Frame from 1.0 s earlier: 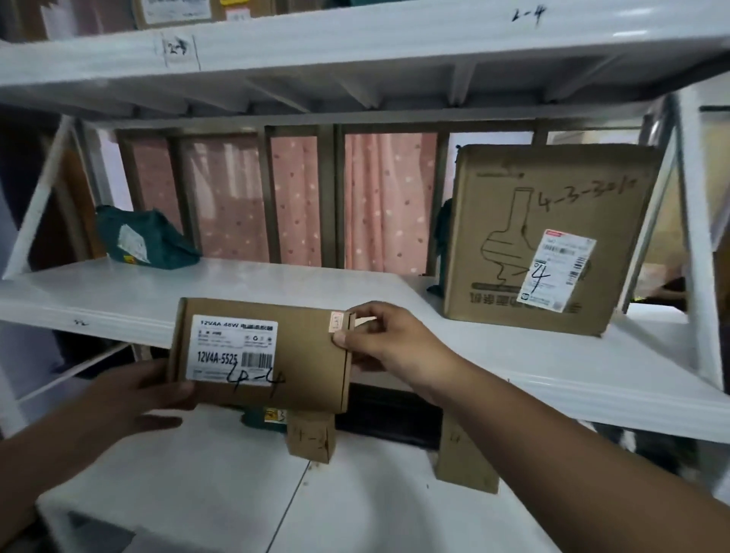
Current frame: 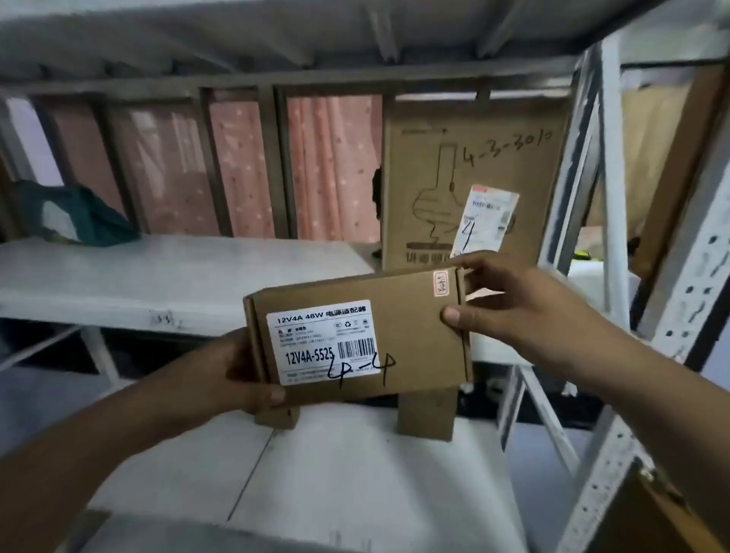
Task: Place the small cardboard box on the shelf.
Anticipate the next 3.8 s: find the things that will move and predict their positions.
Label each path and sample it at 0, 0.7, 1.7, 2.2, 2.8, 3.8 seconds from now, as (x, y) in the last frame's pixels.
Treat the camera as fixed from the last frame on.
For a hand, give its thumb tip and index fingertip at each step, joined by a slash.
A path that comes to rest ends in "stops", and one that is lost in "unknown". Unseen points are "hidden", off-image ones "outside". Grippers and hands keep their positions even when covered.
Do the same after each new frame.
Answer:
small cardboard box with white 12V4A label: (359, 335) (363, 481) (420, 447) (423, 447) (413, 451) (412, 447)
left hand: (290, 411)/(296, 347) (306, 523)/(308, 478) (374, 485)/(362, 457) (363, 501)/(352, 464) (362, 494)/(354, 456) unknown
right hand: (441, 318)/(438, 273) (415, 477)/(418, 456) (455, 457)/(458, 448) (453, 441)/(470, 430) (454, 469)/(439, 455) (443, 447)/(445, 436)

